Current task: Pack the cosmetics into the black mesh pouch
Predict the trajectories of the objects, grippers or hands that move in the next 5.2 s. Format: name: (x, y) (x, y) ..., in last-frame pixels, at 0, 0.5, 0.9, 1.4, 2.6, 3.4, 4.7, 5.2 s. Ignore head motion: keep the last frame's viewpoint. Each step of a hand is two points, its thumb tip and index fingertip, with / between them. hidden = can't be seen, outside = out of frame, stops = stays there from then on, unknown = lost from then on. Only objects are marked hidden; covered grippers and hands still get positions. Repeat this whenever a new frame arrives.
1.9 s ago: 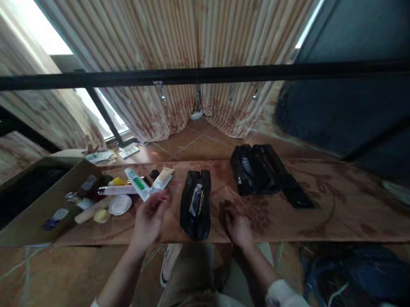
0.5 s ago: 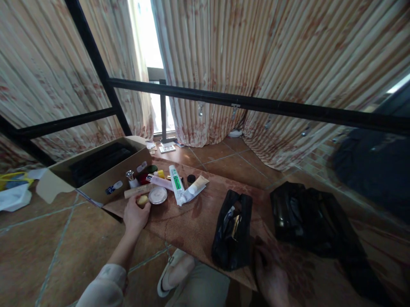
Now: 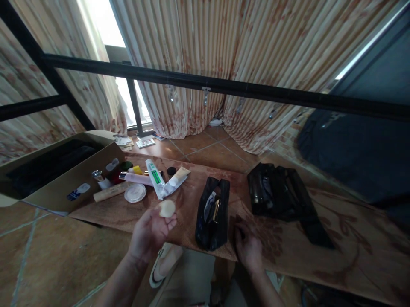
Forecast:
small yellow cream jar: (167, 208) (193, 215) (195, 208) (214, 227) (209, 215) (199, 215) (215, 222) (213, 226)
left hand: (161, 207)/(169, 205) (187, 208)/(201, 212) (198, 214)/(196, 201) (211, 233)/(220, 222) (208, 224)/(214, 204) (200, 225)/(203, 206) (208, 225)/(217, 223) (212, 230)/(215, 229)

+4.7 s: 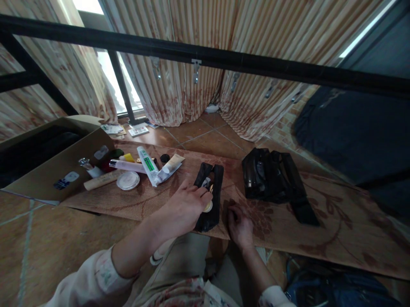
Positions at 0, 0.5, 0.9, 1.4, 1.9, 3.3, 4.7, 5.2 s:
small yellow cream jar: (208, 206) (205, 208) (204, 211) stops
brown bottle with gold cap: (156, 163) (156, 163) (156, 163) (156, 163) (156, 163) (154, 162) (159, 155) (151, 161)
beige and white tube: (169, 167) (169, 167) (169, 167) (169, 167) (169, 167) (163, 180) (168, 177) (168, 177)
white and green tube: (148, 165) (148, 165) (148, 165) (148, 165) (148, 165) (142, 156) (149, 176) (152, 167)
left hand: (200, 208)/(209, 206) (204, 213)/(208, 212) (204, 211)/(208, 210) (193, 178)/(198, 173) (175, 190)/(175, 183) (159, 166)/(152, 159) (162, 157)/(163, 155) (144, 153)/(146, 158)

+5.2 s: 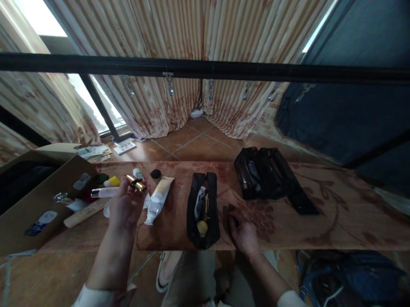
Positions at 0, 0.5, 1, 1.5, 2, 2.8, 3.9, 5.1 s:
brown bottle with gold cap: (136, 184) (178, 199) (189, 207) (189, 208) (186, 206) stops
left hand: (129, 177)/(131, 182) (172, 202)/(175, 194) (183, 204)/(185, 208) (183, 210)/(187, 208) (186, 210)/(184, 201) stops

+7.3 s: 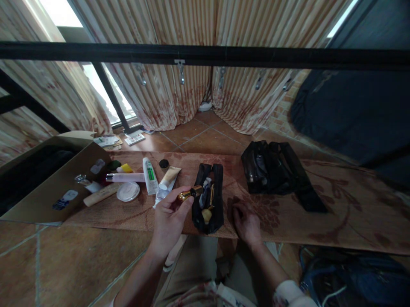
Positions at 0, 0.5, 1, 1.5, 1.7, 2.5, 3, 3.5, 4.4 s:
brown bottle with gold cap: (192, 193) (192, 194) (192, 194) (191, 197) (189, 198) (146, 209) (118, 199) (111, 189) (120, 178)
round white compact: (128, 191) (128, 191) (128, 191) (128, 191) (128, 191) (128, 191) (131, 193) (144, 194) (144, 194)
left hand: (194, 198)/(192, 190) (195, 199)/(193, 190) (196, 200)/(194, 191) (191, 195)/(189, 195) (187, 193)/(186, 198) (150, 192)/(150, 197) (128, 195)/(127, 195) (123, 186)/(124, 189) (135, 173)/(123, 177)

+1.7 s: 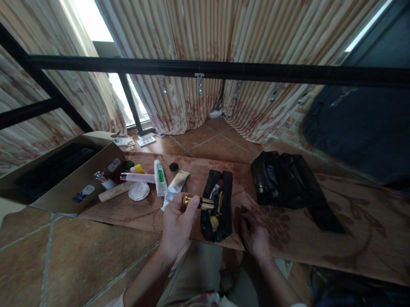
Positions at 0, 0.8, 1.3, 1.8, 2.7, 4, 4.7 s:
brown bottle with gold cap: (200, 203) (157, 209) (130, 197) (125, 187) (133, 178) (150, 183) (138, 192)
pale pink tube: (138, 177) (138, 177) (138, 177) (139, 180) (143, 175) (164, 189) (164, 189)
round white compact: (139, 191) (139, 191) (142, 193) (154, 195) (154, 195) (153, 199) (152, 194)
left hand: (199, 197)/(196, 202) (162, 193)/(162, 198) (139, 194)/(138, 194) (136, 185)/(136, 188) (147, 173)/(136, 177) (160, 185)/(157, 188) (149, 192)/(144, 195)

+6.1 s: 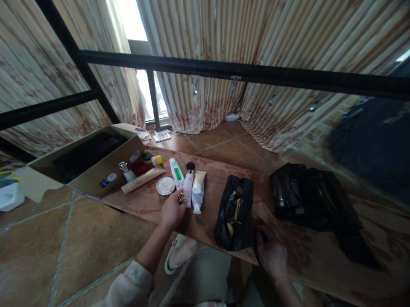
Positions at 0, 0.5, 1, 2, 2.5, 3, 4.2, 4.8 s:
brown bottle with gold cap: (181, 199) (176, 197) (174, 199) (177, 200) (182, 196) (165, 206) (207, 210) (192, 207)
pale pink tube: (188, 188) (189, 188) (189, 188) (189, 188) (189, 186) (182, 197) (208, 220) (194, 216)
beige and white tube: (198, 191) (200, 190) (200, 190) (200, 190) (200, 190) (200, 190) (198, 189) (188, 184)
left hand: (184, 200)/(182, 190) (183, 197)/(181, 192) (184, 197)/(181, 194) (184, 200)/(182, 195) (187, 198)/(184, 194) (172, 207)/(172, 203) (214, 219)/(214, 219) (197, 212)/(188, 197)

